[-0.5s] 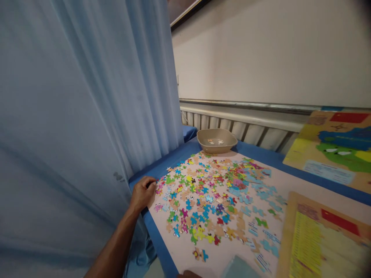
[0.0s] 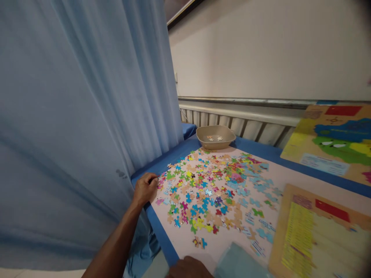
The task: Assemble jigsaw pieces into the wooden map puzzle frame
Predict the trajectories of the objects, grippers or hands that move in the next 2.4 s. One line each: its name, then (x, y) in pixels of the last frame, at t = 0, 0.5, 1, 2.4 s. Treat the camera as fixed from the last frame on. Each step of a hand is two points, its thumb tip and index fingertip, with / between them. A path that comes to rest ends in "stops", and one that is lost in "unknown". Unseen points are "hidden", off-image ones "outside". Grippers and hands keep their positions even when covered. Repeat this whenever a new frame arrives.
light blue jigsaw piece: (166, 202) (166, 202) (170, 207) (214, 242)
left hand: (155, 178)/(159, 180) (155, 198)/(157, 197) (168, 206)/(170, 208) (204, 240)/(209, 236)

